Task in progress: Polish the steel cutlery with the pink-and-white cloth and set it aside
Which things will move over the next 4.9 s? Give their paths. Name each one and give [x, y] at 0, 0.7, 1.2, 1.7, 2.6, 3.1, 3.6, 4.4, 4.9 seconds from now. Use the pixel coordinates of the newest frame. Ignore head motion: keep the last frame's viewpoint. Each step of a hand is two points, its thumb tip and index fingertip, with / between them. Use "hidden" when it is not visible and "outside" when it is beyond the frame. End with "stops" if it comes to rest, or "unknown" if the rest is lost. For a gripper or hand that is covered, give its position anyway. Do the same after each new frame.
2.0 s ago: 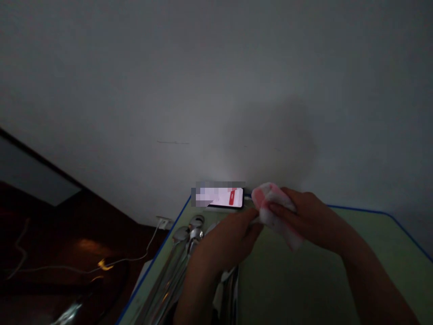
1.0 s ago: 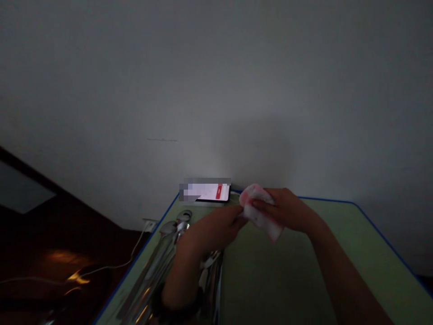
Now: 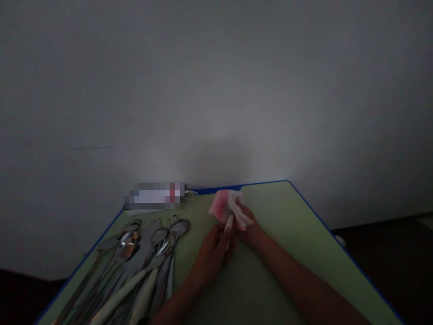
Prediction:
steel fork with a white handle: [230, 219] [221, 230] [227, 224] [227, 222] [225, 220] [224, 219] [228, 225] [244, 220] [229, 226]
left hand: [232, 229]/[233, 234] [227, 231]/[228, 246] [230, 232]/[232, 240] [231, 234]/[234, 237] [230, 231]/[229, 245] [225, 227]/[228, 237] [233, 237]/[236, 238] [226, 232]/[232, 246] [228, 232]/[233, 245]

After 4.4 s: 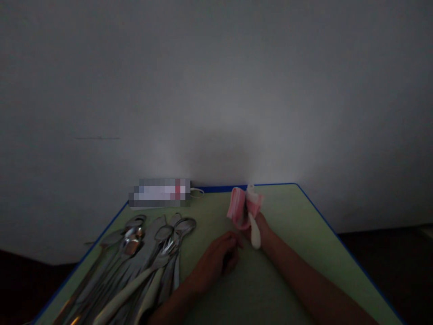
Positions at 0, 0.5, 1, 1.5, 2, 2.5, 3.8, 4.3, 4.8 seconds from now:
pink-and-white striped cloth: [244, 206] [234, 205] [243, 206] [233, 207] [240, 204] [235, 206] stops
steel fork with a white handle: [252, 222] [237, 228] [240, 224] [236, 228] [238, 222] [235, 225] [233, 221] [235, 226] [237, 226]
left hand: [235, 235]/[240, 250] [237, 235]/[241, 249] [239, 239]/[239, 252] [237, 235]/[240, 245] [231, 232]/[236, 251] [230, 230]/[239, 240] [234, 240]/[238, 240] [241, 240]/[243, 240] [239, 237]/[241, 245]
right hand: [243, 200]/[238, 206] [236, 206]/[235, 206] [246, 197]/[241, 203] [237, 210]/[236, 213] [245, 198]/[240, 200] [239, 206]/[236, 206] [242, 202]/[238, 203] [240, 203]/[235, 209] [246, 196]/[235, 200]

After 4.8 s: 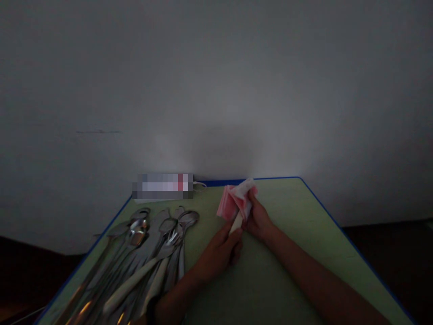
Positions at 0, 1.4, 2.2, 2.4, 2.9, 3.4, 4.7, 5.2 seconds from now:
left hand: [241, 230]/[242, 237] [240, 230]/[244, 249] [241, 233]/[244, 248] [238, 229]/[241, 244] [234, 229]/[241, 238] [243, 233]/[242, 248] [239, 229]/[243, 241] [246, 237]/[246, 252]
right hand: [248, 190]/[237, 194] [247, 190]/[236, 194] [245, 191]/[235, 196] [240, 197]/[236, 200] [239, 199]/[236, 201] [244, 192]/[237, 199] [240, 200]/[236, 198] [241, 196]/[235, 203]

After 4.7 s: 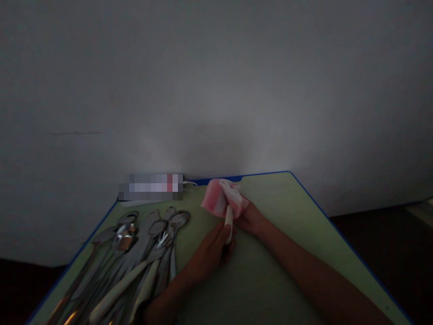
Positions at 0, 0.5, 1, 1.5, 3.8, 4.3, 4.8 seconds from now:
pink-and-white striped cloth: [223, 199] [227, 200] [223, 202] [226, 201] hidden [224, 204] [225, 212]
steel fork with a white handle: [229, 215] [234, 220] [231, 227] [232, 225] [237, 210] [230, 202] [228, 200]
left hand: [230, 227]/[235, 239] [237, 234]/[238, 249] [231, 226]/[234, 236] [234, 229]/[238, 239] [239, 235]/[230, 234] [231, 224]/[225, 228] [219, 223]/[216, 223]

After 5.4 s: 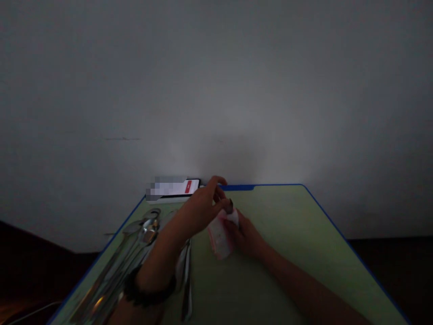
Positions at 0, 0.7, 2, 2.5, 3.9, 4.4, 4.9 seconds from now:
pink-and-white striped cloth: [223, 233] [223, 227] [247, 214] [235, 213] [241, 212] stops
steel fork with a white handle: [227, 209] [220, 195] [226, 191] [218, 174] [215, 181] [224, 187] [220, 184]
left hand: [229, 203]/[232, 193] [226, 188]/[231, 189] [216, 194]/[223, 195] [216, 175]/[218, 178] [195, 178]/[197, 158] [218, 199]/[222, 174] [198, 176]/[202, 173]
right hand: [226, 223]/[222, 215] [222, 210]/[222, 217] [237, 198]/[237, 207] [221, 195]/[223, 205] [230, 201]/[228, 196] [226, 200]/[225, 200] [229, 207]/[226, 200]

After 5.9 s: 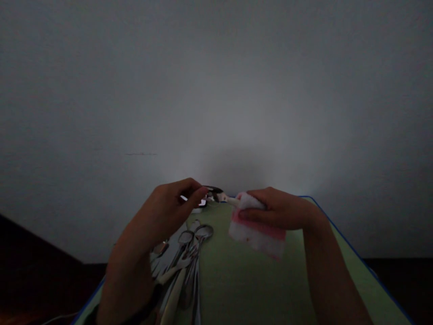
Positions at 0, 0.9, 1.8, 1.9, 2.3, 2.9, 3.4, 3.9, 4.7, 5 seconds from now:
pink-and-white striped cloth: [256, 227] [255, 230] [251, 222] [249, 224] [239, 208] [248, 171] [252, 173] [260, 170] [248, 194] [246, 184]
steel fork with a white handle: [231, 200] [235, 205] [222, 193] [222, 193] [222, 172] [197, 169] [226, 178] [243, 182] [232, 203] [233, 197]
left hand: [210, 194]/[207, 201] [225, 196]/[218, 209] [208, 175]/[207, 189] [206, 173]/[207, 188] [224, 177]/[228, 178] [196, 160]/[203, 166] [229, 182]/[233, 184] [244, 193]/[241, 206] [236, 209]/[242, 219] [238, 204]/[237, 215]
right hand: [244, 217]/[245, 217] [241, 218]/[245, 221] [239, 209]/[234, 210] [238, 211]/[234, 210] [235, 192]/[226, 184] [263, 159]/[247, 157] [259, 166]/[252, 163] [247, 172]/[242, 165] [247, 189]/[242, 189] [243, 181]/[240, 175]

